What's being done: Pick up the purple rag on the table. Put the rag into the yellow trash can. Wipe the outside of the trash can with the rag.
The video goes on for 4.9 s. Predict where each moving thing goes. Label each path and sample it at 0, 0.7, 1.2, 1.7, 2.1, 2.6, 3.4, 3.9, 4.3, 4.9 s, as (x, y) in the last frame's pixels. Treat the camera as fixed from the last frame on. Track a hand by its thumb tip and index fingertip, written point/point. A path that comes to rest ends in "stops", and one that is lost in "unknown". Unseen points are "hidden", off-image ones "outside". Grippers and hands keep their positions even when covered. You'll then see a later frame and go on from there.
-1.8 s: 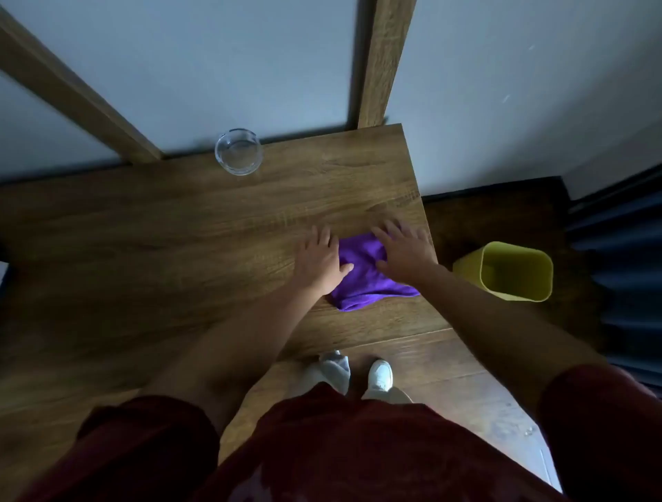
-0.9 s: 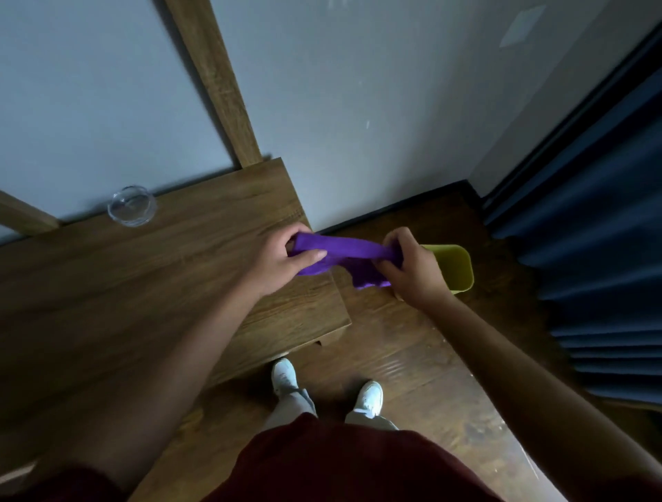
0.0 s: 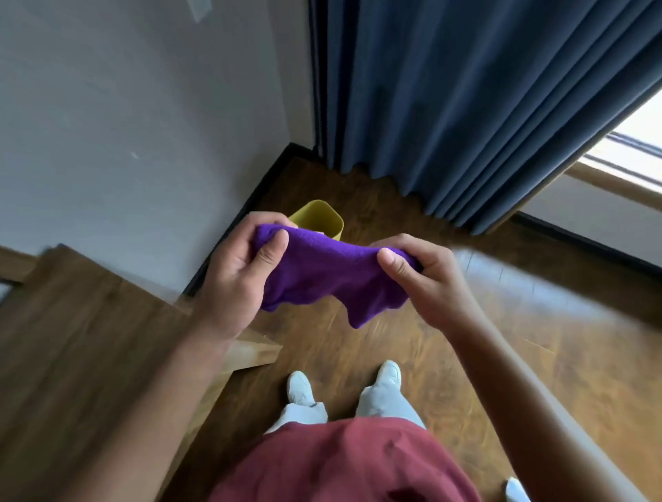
purple rag: (333, 271) (432, 218) (386, 215) (368, 252) (361, 261) (367, 267) (377, 272) (383, 276) (387, 277) (368, 248)
yellow trash can: (317, 221) (317, 221) (317, 221) (317, 221) (317, 221) (317, 221) (336, 248) (344, 254) (348, 260) (355, 264)
left hand: (283, 232)/(295, 230) (404, 185)/(409, 185) (367, 202)/(367, 199) (351, 247)/(349, 243) (342, 251)/(340, 249) (334, 248)/(332, 234) (328, 240)/(331, 228) (337, 247)/(340, 235) (339, 250)/(343, 239) (348, 252)/(350, 242)
right hand: (378, 252)/(368, 256) (456, 221)/(458, 218) (408, 211)/(406, 205) (380, 242)/(376, 237) (367, 255)/(365, 249) (369, 260)/(367, 255) (376, 263)/(375, 258) (383, 264)/(381, 261) (387, 261)/(385, 259) (367, 235)/(366, 230)

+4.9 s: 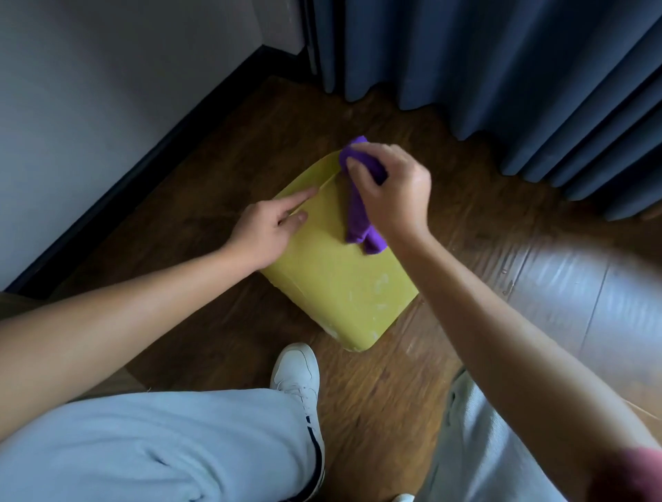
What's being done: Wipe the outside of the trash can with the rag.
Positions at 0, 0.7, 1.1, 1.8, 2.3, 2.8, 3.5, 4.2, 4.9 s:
purple rag: (362, 202) (362, 209) (398, 269) (420, 284) (343, 225) (373, 260) (420, 306) (346, 269) (400, 307)
left hand: (305, 215)/(315, 187) (301, 219)/(303, 195) (284, 221)/(287, 197) (287, 233)/(291, 204) (304, 242)/(310, 230) (285, 237)/(287, 212) (289, 234)/(290, 204) (292, 233)/(288, 215) (276, 230)/(276, 212)
right hand: (358, 157)/(358, 146) (339, 192)/(357, 160) (388, 233)/(398, 220) (431, 236)/(441, 236) (314, 204)/(319, 182) (339, 247)/(356, 217) (434, 265)/(444, 270) (303, 263)/(313, 232) (399, 279)/(407, 266)

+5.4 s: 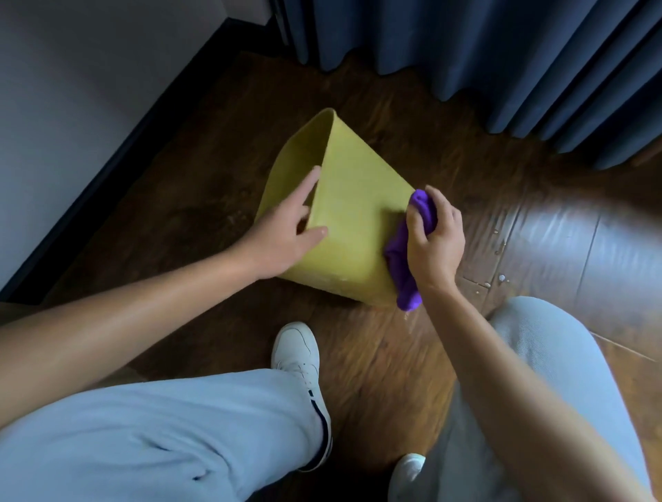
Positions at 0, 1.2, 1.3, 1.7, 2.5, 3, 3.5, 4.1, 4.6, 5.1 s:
purple rag: (409, 249) (322, 209) (324, 218) (345, 217) (396, 224) (366, 195) (359, 182) (420, 256) (451, 225) (380, 208)
yellow trash can: (339, 215) (269, 201) (266, 205) (299, 203) (326, 225) (321, 223) (327, 210) (343, 215) (358, 231) (354, 225)
left hand: (327, 230)/(317, 168) (259, 204)/(266, 161) (255, 213)/(261, 171) (266, 215)/(278, 168) (292, 193)/(289, 142) (309, 153)/(288, 116) (322, 167)/(315, 129) (340, 197)/(335, 148) (333, 188)/(318, 144) (314, 157)/(304, 123)
right hand: (416, 210)/(428, 190) (306, 159)/(308, 141) (308, 170)/(312, 152) (338, 161)/(347, 153) (392, 177)/(406, 160) (356, 158)/(360, 139) (330, 159)/(335, 126) (432, 213)/(433, 208) (459, 177)/(463, 164) (350, 195)/(355, 165)

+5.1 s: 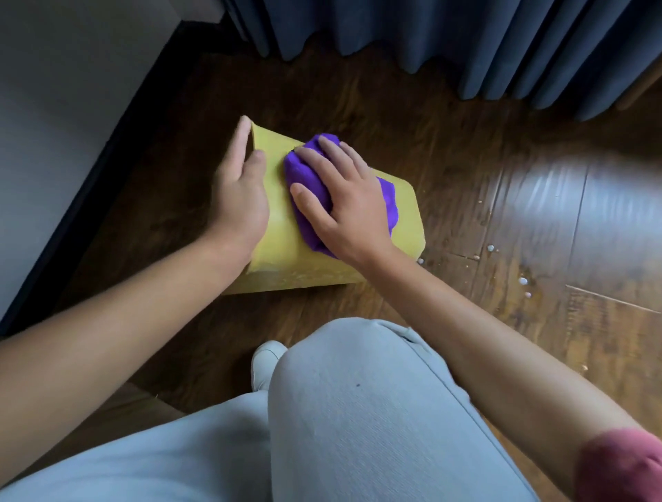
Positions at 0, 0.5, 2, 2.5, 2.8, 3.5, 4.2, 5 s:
purple rag: (336, 195) (403, 245) (377, 230) (323, 192) (307, 190) (306, 181) (313, 159) (368, 166)
yellow trash can: (312, 215) (307, 215) (285, 210) (244, 206) (241, 198) (256, 187) (253, 157) (263, 169)
left hand: (255, 151)/(243, 116) (256, 153)/(243, 116) (249, 156)/(237, 114) (206, 141)/(198, 108) (205, 121)/(197, 91) (211, 111)/(201, 82) (260, 136)/(232, 89) (281, 173)/(267, 120)
right hand: (300, 185)/(305, 153) (402, 211)/(410, 195) (363, 193)/(369, 173) (281, 168)/(282, 141) (276, 148)/(281, 126) (283, 144)/(285, 122) (310, 118)/(315, 104) (372, 113)/(375, 105)

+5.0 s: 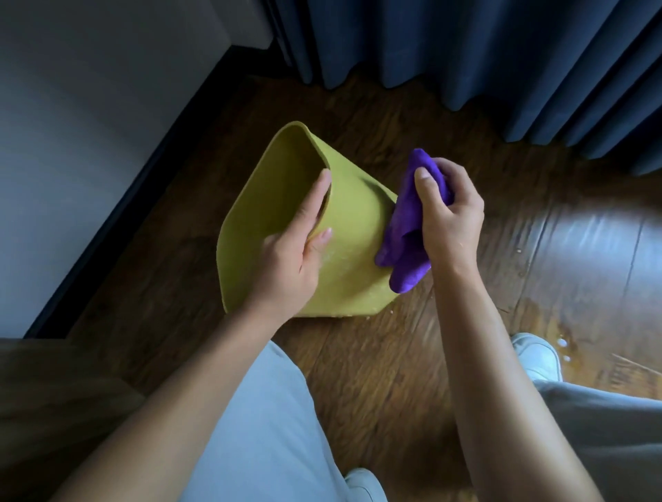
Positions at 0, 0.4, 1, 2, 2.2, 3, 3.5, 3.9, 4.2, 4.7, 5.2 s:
purple rag: (413, 223) (365, 209) (407, 265) (368, 230) (388, 260) (343, 217) (389, 269) (408, 299) (399, 237) (334, 209) (404, 248)
yellow trash can: (308, 226) (323, 229) (318, 225) (321, 215) (317, 214) (316, 211) (311, 210) (315, 211) (319, 202) (316, 202) (321, 200)
left hand: (325, 229)/(319, 178) (316, 177)/(312, 142) (313, 174)/(306, 140) (320, 183)/(314, 138) (310, 183)/(300, 141) (297, 169)/(294, 141) (285, 170)/(284, 138) (290, 162)/(291, 137) (291, 178)/(293, 150) (300, 188)/(298, 163) (315, 185)/(293, 162)
right hand: (424, 172)/(426, 162) (343, 184)/(362, 161) (424, 231)/(433, 226) (352, 217)/(373, 192) (385, 235)/(400, 220) (320, 212)/(332, 183) (394, 240)/(406, 229) (423, 267)/(428, 262) (406, 196)/(414, 181) (315, 180)/(317, 158) (389, 203)/(385, 196)

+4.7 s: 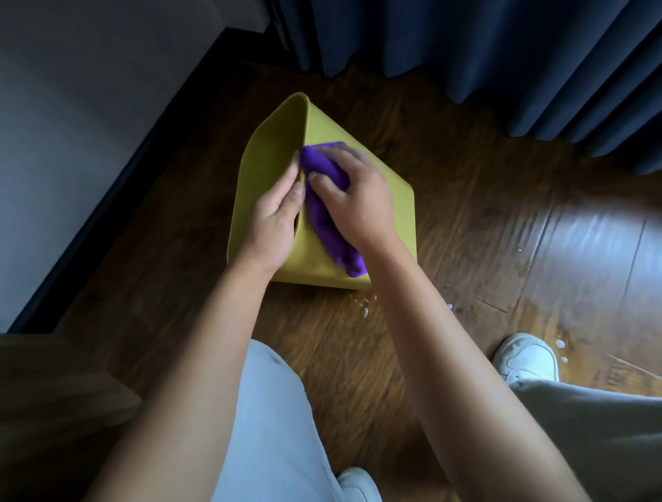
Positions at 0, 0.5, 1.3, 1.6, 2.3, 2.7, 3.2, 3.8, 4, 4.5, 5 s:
purple rag: (334, 207) (407, 249) (415, 236) (439, 238) (446, 237) (472, 218) (458, 210) (376, 173) (366, 188) (375, 208) (454, 252)
yellow trash can: (316, 199) (321, 197) (330, 194) (344, 188) (353, 213) (354, 221) (349, 223) (357, 221) (352, 231) (340, 226) (339, 225)
left hand: (299, 185)/(297, 157) (315, 182)/(291, 157) (324, 255)/(325, 208) (342, 198)/(353, 162) (310, 199)/(328, 167) (303, 167)/(308, 127) (313, 191)/(309, 138) (299, 184)/(297, 137) (285, 199)/(286, 154) (263, 197)/(267, 161) (264, 188)/(267, 151)
right hand: (315, 176)/(317, 152) (392, 202)/(388, 194) (419, 194)/(426, 179) (451, 195)/(458, 180) (466, 192)/(476, 183) (495, 169)/(500, 161) (472, 158)/(475, 149) (347, 135)/(337, 115) (341, 152)/(325, 131) (350, 183)/(341, 153) (434, 214)/(432, 203)

